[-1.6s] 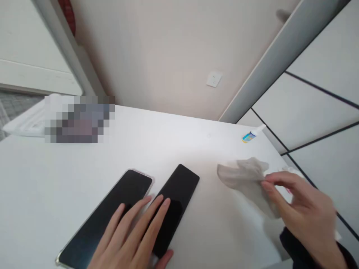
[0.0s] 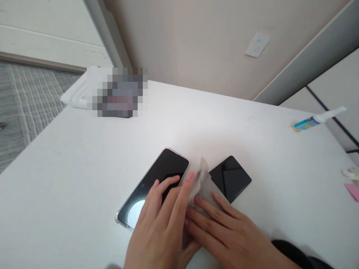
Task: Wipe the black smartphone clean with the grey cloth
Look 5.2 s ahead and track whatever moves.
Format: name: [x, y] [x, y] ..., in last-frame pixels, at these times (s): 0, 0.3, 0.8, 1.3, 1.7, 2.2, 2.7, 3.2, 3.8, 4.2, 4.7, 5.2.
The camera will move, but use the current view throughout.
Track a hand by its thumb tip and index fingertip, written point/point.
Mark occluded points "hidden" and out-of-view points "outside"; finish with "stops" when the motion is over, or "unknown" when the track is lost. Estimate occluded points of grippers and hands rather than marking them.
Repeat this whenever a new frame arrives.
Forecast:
grey cloth: [202, 191] [213, 172] [207, 184] [222, 174] [203, 197] [218, 179] [224, 175] [205, 204] [203, 196] [211, 195] [208, 186] [229, 168]
black smartphone without case: [220, 187] [219, 196] [230, 181] [212, 202] [227, 187] [210, 205] [212, 199] [233, 183] [231, 184] [236, 175] [241, 179] [215, 198]
left hand: [194, 222]/[191, 176] [189, 221]/[190, 176] [198, 222]/[189, 176] [193, 219]/[187, 176] [188, 218]/[190, 177] [192, 217]/[190, 176] [199, 218]/[189, 178] [208, 227]/[192, 180] [207, 224]/[192, 176] stops
right hand: [210, 262]/[196, 199] [205, 256]/[202, 190] outside/[203, 198] [207, 240]/[206, 191] [209, 254]/[201, 198] [205, 248]/[203, 192] [219, 241]/[215, 190] [226, 262]/[216, 204] [214, 243]/[209, 197] [212, 236]/[209, 193] [209, 227]/[209, 187] [211, 230]/[215, 179]

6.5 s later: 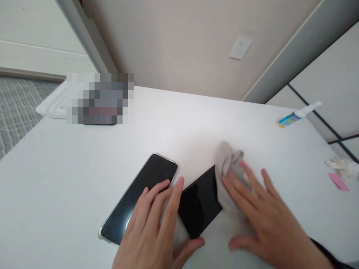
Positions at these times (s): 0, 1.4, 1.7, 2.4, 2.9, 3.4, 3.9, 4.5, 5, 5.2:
grey cloth: [231, 179] [198, 202] [197, 202] [193, 208] [210, 183] [204, 179] [211, 199] [204, 198] [225, 168] [207, 188]
black smartphone without case: [208, 197] [220, 180] [220, 180] [215, 185] [193, 208] [191, 210] [188, 206] [226, 176] [203, 200] [192, 209]
right hand: [218, 240]/[216, 189] [212, 261]/[205, 195] [204, 255]/[197, 195] [208, 240]/[197, 200] [199, 245]/[196, 185] [200, 229]/[199, 179] [218, 243]/[209, 198] [211, 249]/[205, 195] [210, 237]/[209, 183] [208, 245]/[202, 191]

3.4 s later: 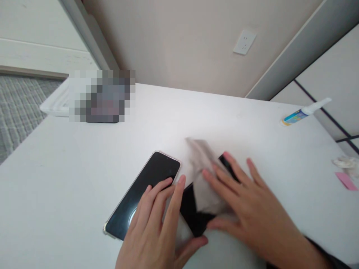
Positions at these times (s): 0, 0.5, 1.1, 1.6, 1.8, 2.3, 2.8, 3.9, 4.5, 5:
grey cloth: [208, 178] [214, 198] [207, 197] [229, 168] [210, 188] [193, 202] [232, 168] [210, 201] [225, 189] [202, 202]
black smartphone without case: [194, 209] [191, 204] [230, 176] [207, 199] [195, 208] [220, 185] [210, 197] [235, 173] [197, 203] [232, 173]
left hand: [203, 232]/[181, 182] [204, 234]/[183, 182] [202, 233]/[181, 184] [203, 232]/[183, 183] [201, 230]/[184, 183] [201, 233]/[183, 183] [202, 231]/[183, 183] [190, 225]/[186, 186] [202, 230]/[189, 192] [172, 220]/[181, 184]
right hand: [203, 228]/[202, 178] [220, 242]/[212, 197] [213, 247]/[208, 194] [212, 236]/[213, 182] [210, 244]/[205, 190] [205, 241]/[197, 195] [211, 239]/[216, 178] outside/[212, 201] [231, 223]/[226, 192] [218, 247]/[203, 216]

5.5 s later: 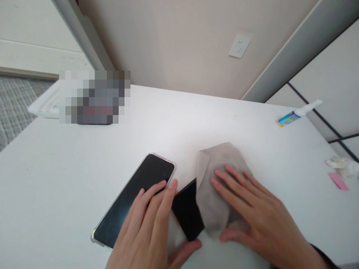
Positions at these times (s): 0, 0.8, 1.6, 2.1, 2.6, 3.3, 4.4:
grey cloth: [220, 183] [219, 180] [232, 192] [228, 189] [205, 214] [202, 216] [230, 182]
black smartphone without case: [190, 208] [192, 208] [197, 231] [196, 236] [219, 211] [245, 181] [204, 230]
left hand: [195, 235]/[174, 188] [195, 235]/[174, 188] [174, 232]/[196, 217] [174, 235]/[195, 221] unknown
right hand: [210, 251]/[205, 193] [212, 242]/[220, 175] [216, 261]/[231, 203] [213, 243]/[222, 199] [213, 255]/[197, 231] [206, 257]/[198, 227] [213, 246]/[213, 200]

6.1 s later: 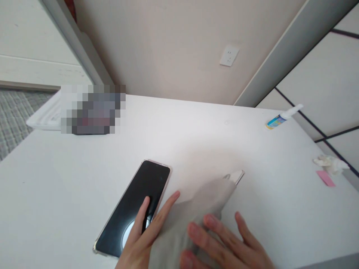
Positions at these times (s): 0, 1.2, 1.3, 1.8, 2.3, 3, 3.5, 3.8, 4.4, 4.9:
grey cloth: hidden [206, 204] [209, 203] [205, 203] [207, 213] [202, 215] [222, 191] [224, 190] [215, 202] [223, 187]
black smartphone without case: [236, 178] [181, 256] [185, 253] [184, 256] [211, 218] [239, 178] [190, 243] [193, 242] [186, 258] [196, 234]
left hand: [181, 244]/[189, 232] [177, 235]/[185, 246] [178, 235]/[191, 237] [181, 241]/[191, 229] [177, 238]/[183, 243] [181, 240]/[191, 233] [180, 240]/[193, 227] [179, 239]/[191, 227] [177, 241]/[191, 224] [181, 240]/[193, 227]

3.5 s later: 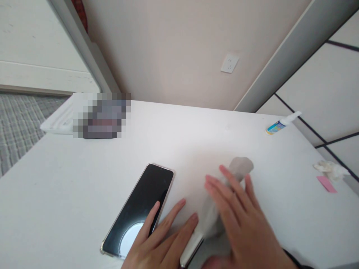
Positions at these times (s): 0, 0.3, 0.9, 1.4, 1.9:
grey cloth: [223, 194] [225, 193] [216, 206] [224, 191] [205, 218]
black smartphone without case: [192, 247] [196, 245] [189, 260] [198, 237] hidden
left hand: [183, 243]/[195, 230] [182, 242]/[194, 230] [180, 244]/[193, 227] [183, 243]/[195, 230] [187, 249]/[194, 236]
right hand: [199, 235]/[198, 195] [202, 243]/[203, 194] [201, 239]/[205, 193] [198, 244]/[205, 189] [193, 254]/[195, 195]

